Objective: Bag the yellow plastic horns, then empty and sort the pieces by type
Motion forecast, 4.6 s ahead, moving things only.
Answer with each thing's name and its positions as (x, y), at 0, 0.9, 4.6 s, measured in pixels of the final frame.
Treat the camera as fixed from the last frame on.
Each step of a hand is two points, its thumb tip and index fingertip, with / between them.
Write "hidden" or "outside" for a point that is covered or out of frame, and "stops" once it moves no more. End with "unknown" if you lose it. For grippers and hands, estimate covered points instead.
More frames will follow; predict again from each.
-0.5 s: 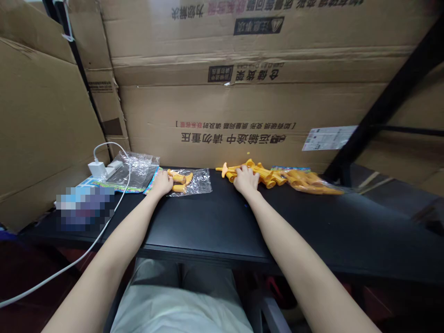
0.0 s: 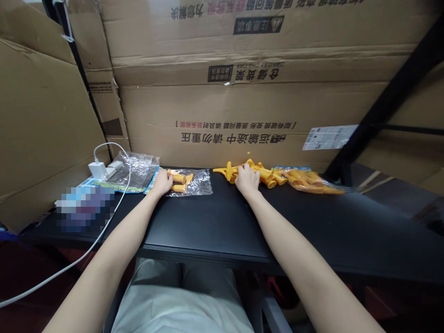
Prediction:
yellow plastic horn: (234, 170) (210, 186) (192, 187)
left hand: (170, 175)/(170, 179) (174, 176)/(172, 179) (179, 180)/(179, 182)
right hand: (240, 174)/(237, 172) (212, 174)/(212, 177) (198, 189)/(194, 190)

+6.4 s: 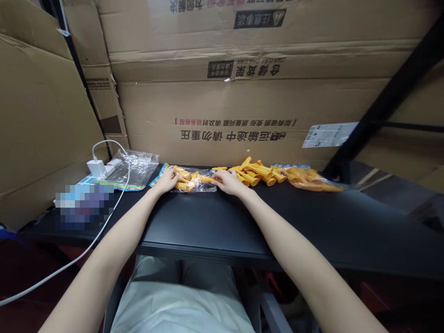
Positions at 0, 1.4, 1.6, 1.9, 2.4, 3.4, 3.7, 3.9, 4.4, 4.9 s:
yellow plastic horn: (209, 180) (205, 185) (204, 185) (201, 184) (193, 186) (192, 186) (191, 187) (190, 187) hidden hidden
left hand: (178, 175)/(176, 177) (187, 177)/(183, 171) (187, 177)/(187, 172) (186, 175)/(187, 176) (182, 168)/(182, 170) (176, 168)/(175, 168) (180, 173)/(176, 169) (179, 173)/(175, 169) (169, 174)/(173, 168) (172, 173)/(176, 171)
right hand: (213, 182)/(212, 181) (205, 182)/(201, 179) (211, 180)/(210, 178) (209, 181)/(210, 179) (198, 183)/(200, 183) (199, 183)/(200, 183) (199, 187)/(198, 181) (199, 189)/(198, 181) (197, 178)/(199, 184) (214, 173)/(215, 175)

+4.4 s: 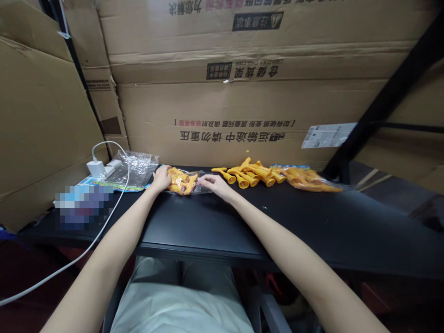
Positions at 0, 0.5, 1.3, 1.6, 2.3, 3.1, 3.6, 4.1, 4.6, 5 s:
clear plastic bag with colorful header: (183, 182) (186, 183) (189, 192) (188, 194) (186, 198) (186, 199) (186, 202) (184, 200) (186, 203) (188, 207)
left hand: (168, 175)/(173, 169) (172, 174)/(175, 172) (172, 175)/(173, 176) (176, 175)/(174, 174) (175, 173)/(170, 174) (174, 179)/(171, 176) (172, 182)/(172, 179) (165, 182)/(169, 185) (172, 176)/(175, 182) (177, 173)/(179, 181)
right hand: (197, 179)/(198, 185) (213, 174)/(215, 176) (205, 177)/(205, 179) (204, 178)/(205, 178) (204, 181)/(206, 179) (199, 181)/(201, 178) (203, 184)/(203, 181) (204, 183)/(203, 187) (200, 185)/(206, 181) (200, 188)/(197, 190)

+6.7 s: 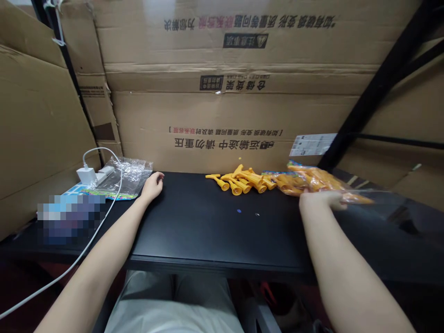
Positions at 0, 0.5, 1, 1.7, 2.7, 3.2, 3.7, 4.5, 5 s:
clear plastic bag with colorful header: (323, 182) hidden hidden (304, 181) stops
clear plastic bag with colorful header: (125, 178) (125, 178) (125, 178) (125, 178) (125, 178) (124, 178) (174, 177) (172, 181) (166, 182)
yellow plastic horn: (218, 180) (218, 180) (218, 180) (218, 180) (218, 180) (218, 180) (218, 180) (216, 180) (201, 189)
left hand: (160, 180)/(165, 177) (160, 181)/(165, 178) (161, 181)/(166, 178) (161, 182)/(166, 178) (151, 184)/(140, 182) (147, 182)/(144, 175) (168, 192)/(181, 194) (165, 187)/(170, 188) (159, 189)/(160, 184)

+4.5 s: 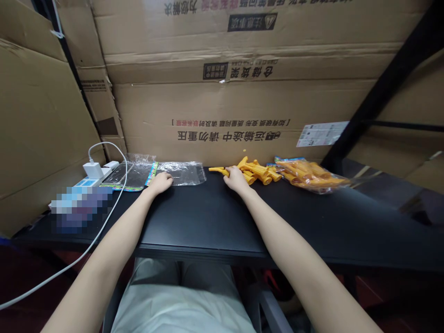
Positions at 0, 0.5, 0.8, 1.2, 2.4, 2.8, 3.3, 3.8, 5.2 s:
clear plastic bag with colorful header: (176, 174) (170, 175) (171, 176) (174, 177) (192, 181) (198, 181) (198, 182) (189, 178) (179, 177)
yellow plastic horn: (221, 171) (206, 180) (202, 182) (205, 179) (189, 184) (184, 185) (183, 185) (179, 184) (174, 181)
left hand: (169, 180)/(174, 182) (164, 182)/(164, 178) (164, 183)/(166, 178) (165, 184)/(169, 178) (165, 176)/(169, 173) (166, 177)/(170, 173) (167, 174)/(175, 171) (169, 177)/(174, 179) (171, 177)/(173, 180)
right hand: (226, 175)/(223, 169) (215, 182)/(206, 176) (213, 185)/(203, 180) (213, 183)/(204, 178) (201, 189)/(201, 187) (193, 192)/(196, 189) (195, 192)/(191, 186) (210, 178)/(205, 178) (236, 177)/(236, 175)

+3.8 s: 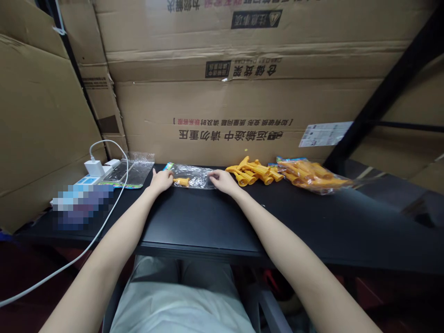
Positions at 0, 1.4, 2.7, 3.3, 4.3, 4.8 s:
clear plastic bag with colorful header: (190, 177) (180, 176) (183, 177) (190, 181) (196, 184) (194, 183)
yellow plastic horn: hidden (244, 170) (211, 179) (204, 184) (193, 177) (191, 176)
left hand: (170, 176)/(175, 177) (172, 175)/(173, 179) (175, 176)/(176, 173) (183, 180)/(184, 175) (171, 174)/(177, 171) (179, 180)/(185, 175)
right hand: (211, 177)/(206, 177) (237, 177)/(237, 175) (211, 181)/(210, 180) (208, 175)/(210, 184) (199, 183)/(199, 178) (200, 181)/(200, 178)

